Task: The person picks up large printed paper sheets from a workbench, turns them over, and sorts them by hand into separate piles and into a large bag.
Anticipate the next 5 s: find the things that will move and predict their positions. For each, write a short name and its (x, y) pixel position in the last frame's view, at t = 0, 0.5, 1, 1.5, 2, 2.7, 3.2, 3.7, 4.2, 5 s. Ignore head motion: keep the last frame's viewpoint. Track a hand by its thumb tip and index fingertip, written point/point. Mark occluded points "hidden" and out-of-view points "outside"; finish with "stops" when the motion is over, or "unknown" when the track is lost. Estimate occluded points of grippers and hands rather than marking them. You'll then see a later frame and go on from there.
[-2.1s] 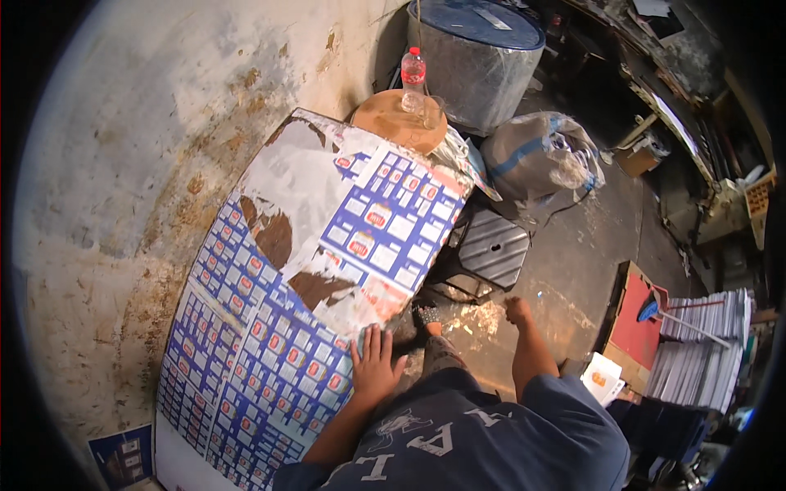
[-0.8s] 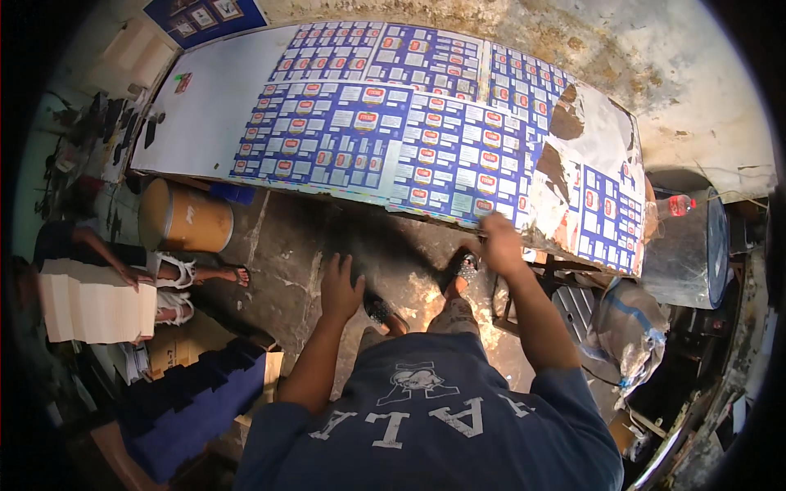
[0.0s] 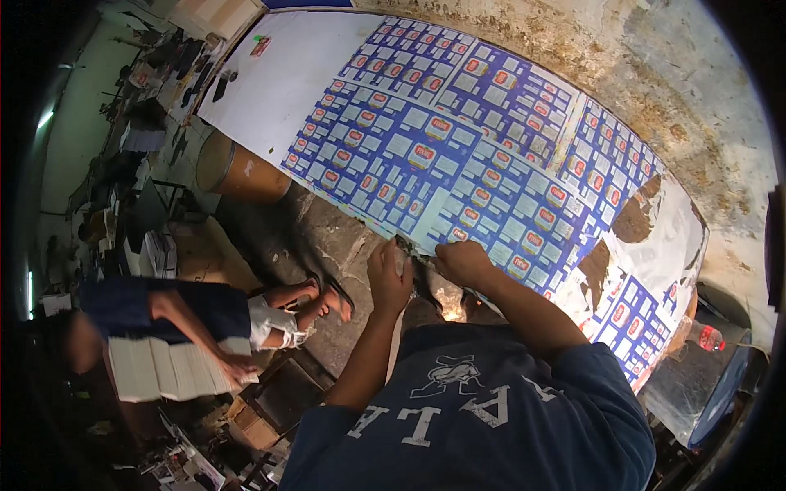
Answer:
blue printed label sheet with white back: (504, 215) (509, 224) (516, 223) (518, 229) (520, 230) (519, 237) (527, 241) (511, 250) (514, 241) outside
left hand: (408, 262)/(394, 243) (418, 239)/(419, 213) (419, 224)/(418, 195) (415, 222)/(409, 194) (414, 226)/(407, 198) (407, 227)/(400, 196) (464, 162)/(458, 137) (467, 152)/(457, 129) (468, 151)/(452, 127) (462, 141)/(449, 119)
right hand: (438, 262)/(446, 260) (447, 253)/(462, 252) (476, 247)/(484, 247) (515, 238)/(527, 238) (537, 243)/(549, 248) (551, 242)/(557, 261) (475, 183)/(501, 179) (488, 181)/(496, 196) (539, 213)/(527, 235) outside

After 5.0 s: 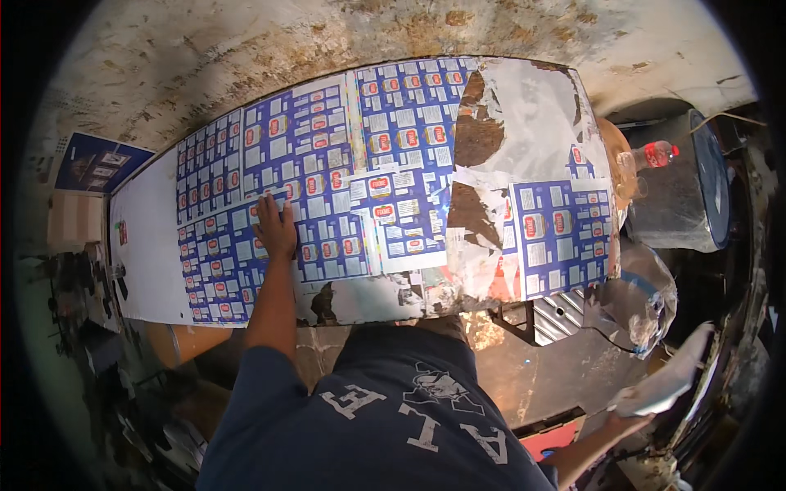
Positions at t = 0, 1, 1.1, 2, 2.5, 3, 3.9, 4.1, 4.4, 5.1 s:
blue printed label sheet with white back: (666, 381) (567, 369) (574, 367) (660, 319) hidden hidden hidden hidden hidden hidden
left hand: (286, 205)/(267, 194) (546, 356)/(567, 337) (550, 358)/(571, 342) (469, 316)/(475, 283) (413, 356)/(409, 340) (379, 355)/(360, 344) (280, 332)/(254, 327) (271, 336)/(248, 334) (272, 360)/(271, 358) (322, 384)/(312, 384)
right hand: (632, 399)/(629, 391) (573, 385)/(566, 353) (583, 376)/(577, 349) (665, 317)/(664, 329) (651, 299)/(655, 299) (669, 258)/(679, 258) (370, 254)/(363, 221) (544, 160)/(552, 141) (539, 134)/(541, 122) (424, 149)/(430, 120)

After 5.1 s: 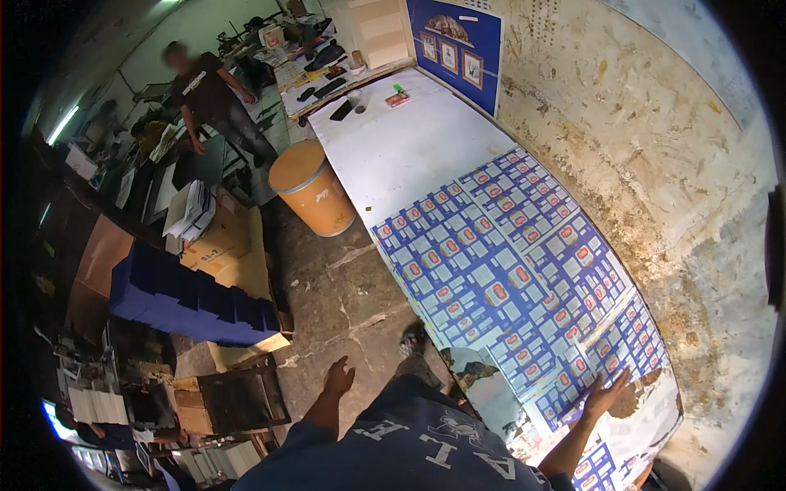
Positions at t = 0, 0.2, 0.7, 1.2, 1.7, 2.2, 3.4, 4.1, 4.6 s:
left hand: (354, 370)/(345, 356) (355, 338)/(350, 327) (278, 312)/(275, 302) (328, 214)/(328, 202) (466, 197)/(460, 173) (471, 446)/(480, 450) (503, 358)/(496, 392) (339, 409)/(354, 423) (420, 344)/(434, 340)
right hand: (607, 374)/(628, 367) (546, 317)/(570, 306) (434, 165)/(452, 151) (489, 248)/(509, 240) (500, 472)/(518, 479) (537, 457)/(549, 460) (468, 369)/(495, 383) (267, 373)/(266, 373) (270, 362)/(269, 359)

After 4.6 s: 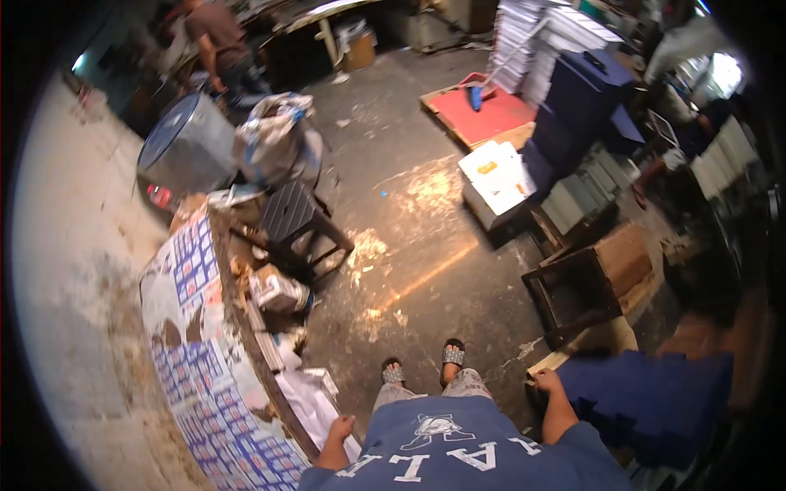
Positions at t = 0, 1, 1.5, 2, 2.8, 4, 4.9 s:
left hand: (354, 416)/(346, 415) (354, 349)/(350, 340) (453, 372)/(456, 369) (525, 391)/(527, 387) (535, 413)/(527, 404) outside outside
right hand: (532, 370)/(535, 370) (484, 453)/(496, 445) (489, 483)/(493, 482) (472, 485)/(478, 484) outside outside unknown

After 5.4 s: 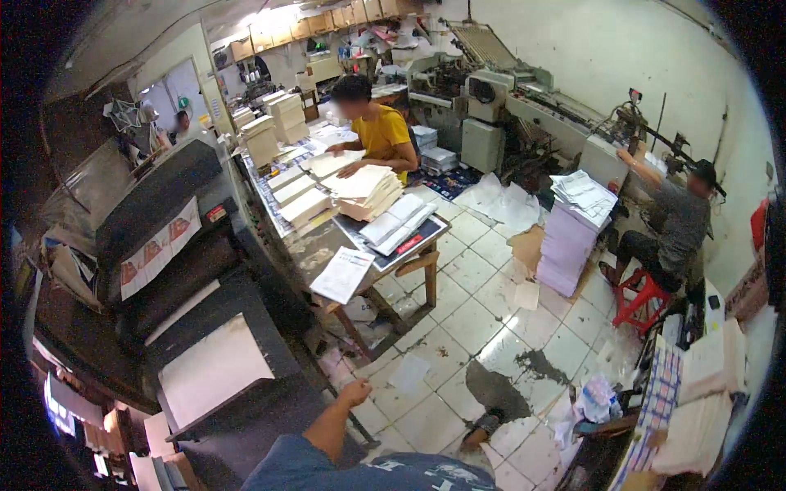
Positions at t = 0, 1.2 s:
left hand: (366, 388)/(360, 383) (458, 227)/(450, 234)
right hand: (506, 484)/(511, 481) (550, 265)/(546, 263)

